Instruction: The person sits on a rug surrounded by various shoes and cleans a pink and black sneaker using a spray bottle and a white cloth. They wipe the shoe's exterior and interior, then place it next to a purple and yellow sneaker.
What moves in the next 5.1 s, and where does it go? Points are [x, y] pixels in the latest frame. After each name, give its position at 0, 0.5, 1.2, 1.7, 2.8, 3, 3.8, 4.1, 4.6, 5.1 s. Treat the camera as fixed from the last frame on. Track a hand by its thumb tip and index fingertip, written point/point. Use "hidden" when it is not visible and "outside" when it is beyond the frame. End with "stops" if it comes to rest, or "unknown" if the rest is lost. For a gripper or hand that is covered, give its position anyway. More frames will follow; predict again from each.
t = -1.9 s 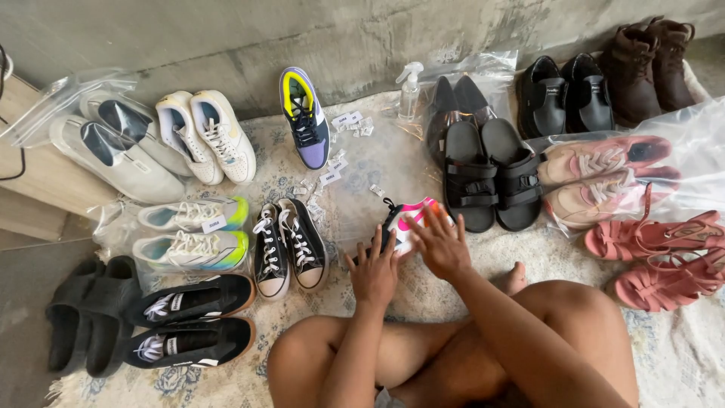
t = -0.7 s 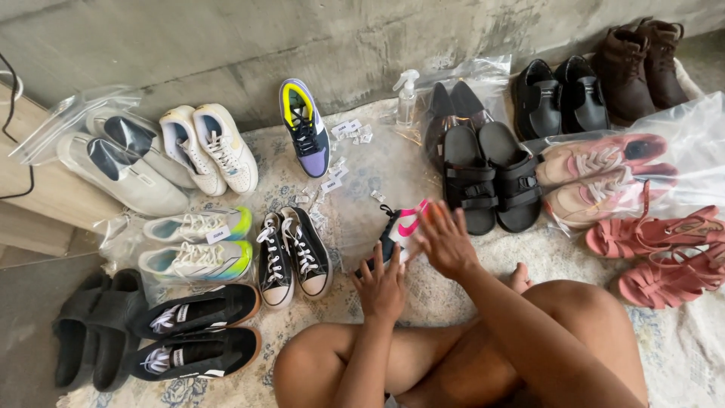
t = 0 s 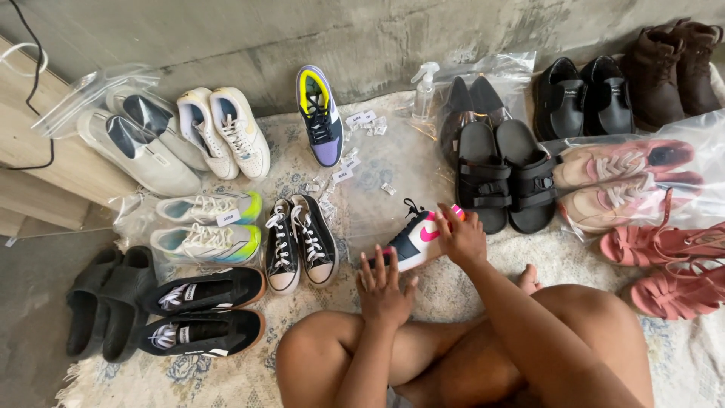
pink, white and black sneaker: [415, 241] [412, 246] [423, 248] [420, 246] [428, 236] [426, 236] [424, 222] [423, 224] [407, 220] [415, 228]
left hand: [416, 279]/[392, 249] [457, 254]/[438, 228] [411, 249]/[392, 231] [401, 243]/[377, 228] [438, 250]/[433, 215] [440, 246]/[426, 215] [406, 215]/[403, 194] [406, 214]/[400, 190] [431, 228]/[424, 199] [419, 229]/[412, 201]
right hand: [435, 218]/[439, 209] [451, 245]/[449, 234] [448, 253]/[447, 226] [444, 223]/[452, 235] [469, 241]/[427, 204] [457, 238]/[424, 202] [442, 209]/[423, 180] [442, 206]/[425, 181] [428, 208]/[405, 194] [435, 218]/[411, 192]

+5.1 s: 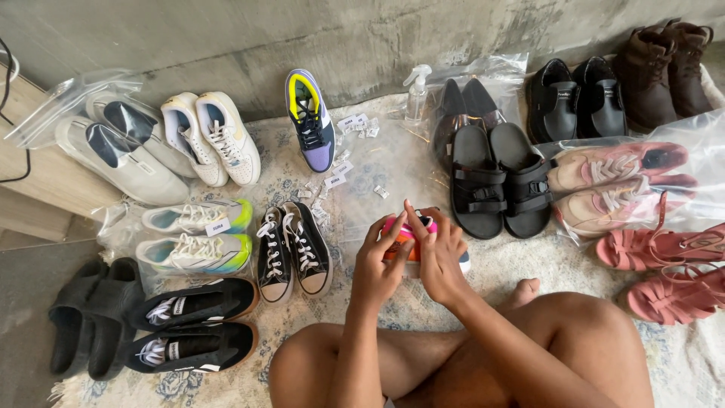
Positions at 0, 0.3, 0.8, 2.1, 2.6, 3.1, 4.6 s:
left hand: [414, 242]/[406, 213] [403, 244]/[401, 219] [382, 238]/[379, 216] [403, 237]/[387, 239] [367, 241]/[353, 229] [432, 259]/[429, 236] [385, 247]/[363, 230]
right hand: [430, 231]/[406, 203] [410, 234]/[398, 202] [421, 235]/[418, 237] [420, 238]/[432, 223] [451, 238]/[452, 234] [448, 238]/[449, 235] [446, 238]/[456, 229]

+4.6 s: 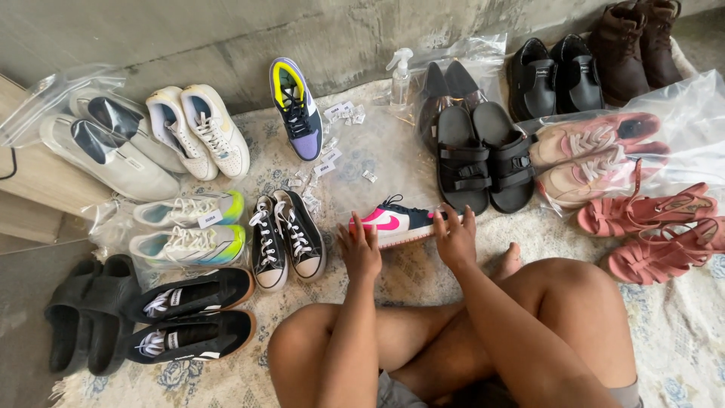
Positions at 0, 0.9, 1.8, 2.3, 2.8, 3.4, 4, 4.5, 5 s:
pink, white and black sneaker: [402, 224] [402, 224] [399, 222] [402, 228] [409, 249] [400, 228] [410, 228] [409, 239] [411, 216]
left hand: [375, 228]/[353, 213] [387, 229]/[374, 211] [386, 232]/[366, 216] [410, 229]/[378, 210] [401, 230]/[382, 213] [427, 224]/[418, 201] [410, 226]/[381, 206] [403, 220]/[387, 220] [405, 217]/[402, 202]
right hand: [434, 215]/[443, 206] [431, 216]/[444, 199] [395, 240]/[390, 225] [427, 214]/[434, 213] [412, 230]/[422, 257] [411, 214]/[402, 206] [426, 210]/[428, 198] [407, 209]/[419, 204] [422, 202]/[422, 183]

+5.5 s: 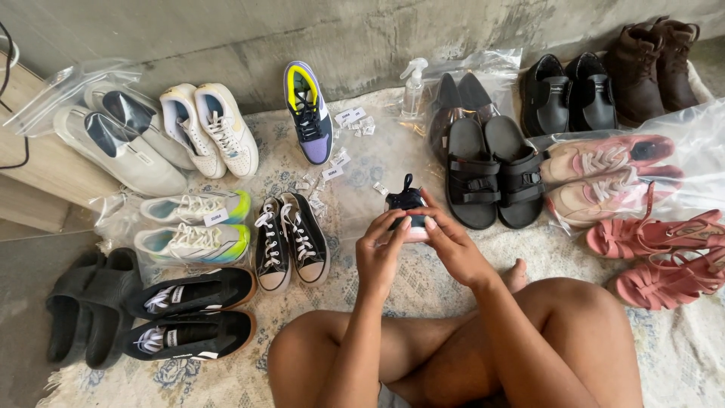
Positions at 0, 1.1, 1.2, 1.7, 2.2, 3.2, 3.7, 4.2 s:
pink, white and black sneaker: [409, 215] [413, 228] [413, 229] [409, 223] [408, 236] stops
left hand: [410, 222]/[405, 212] [414, 221]/[413, 216] [410, 223]/[412, 218] [412, 249]/[384, 210] [417, 265]/[386, 229] [417, 270]/[400, 227] [413, 271]/[398, 229] [408, 261]/[399, 223]
right hand: [430, 220]/[410, 211] [428, 215]/[408, 215] [426, 217]/[405, 218] [414, 228]/[419, 200] [404, 251]/[424, 221] [415, 249]/[409, 219] [419, 258]/[423, 225] [414, 263]/[409, 229]

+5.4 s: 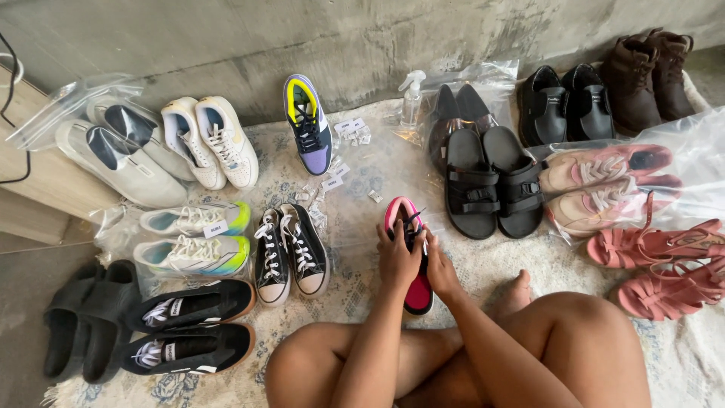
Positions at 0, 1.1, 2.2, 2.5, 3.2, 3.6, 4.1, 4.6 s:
pink, white and black sneaker: [410, 252] [405, 257] [396, 257] [396, 259] [401, 236] stops
left hand: [427, 234]/[400, 221] [426, 245]/[407, 236] [399, 227]/[399, 235] [415, 242]/[403, 238] [415, 227]/[409, 211] [415, 225]/[408, 214] [415, 227]/[405, 211] [411, 224]/[399, 204]
right hand: [433, 234]/[423, 225] [390, 293]/[423, 240] [397, 310]/[396, 270] [391, 311]/[414, 254] [390, 285]/[412, 243] [390, 285]/[411, 243] [392, 285]/[411, 242] [389, 288]/[411, 251]

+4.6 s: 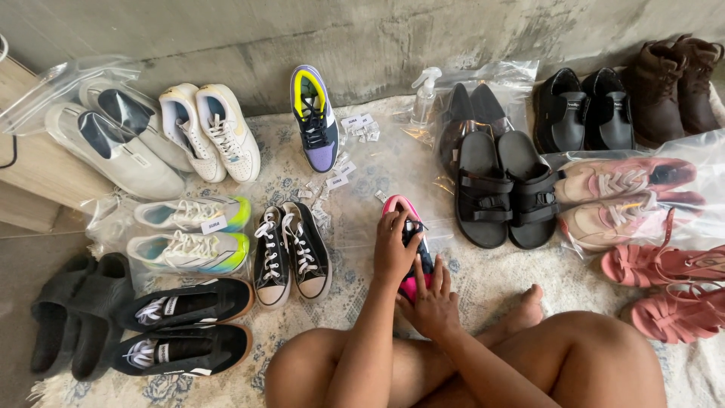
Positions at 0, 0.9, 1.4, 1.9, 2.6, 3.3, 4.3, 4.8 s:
small white tag: [381, 196] [381, 196] [381, 196] [381, 196] [370, 204] [359, 212] [430, 252] [433, 242]
left hand: [421, 232]/[410, 211] [334, 220]/[321, 203] [324, 220]/[326, 192] [328, 219]/[325, 197] [361, 199]/[356, 188] [358, 209]/[359, 201] [427, 259]/[419, 253] [439, 255]/[437, 251]
right hand: [394, 297]/[418, 259] [416, 318]/[416, 277] [410, 317]/[413, 275] [406, 316]/[408, 268] [405, 316]/[405, 266] [402, 309]/[406, 258] [446, 242]/[439, 249] [435, 241]/[431, 245]

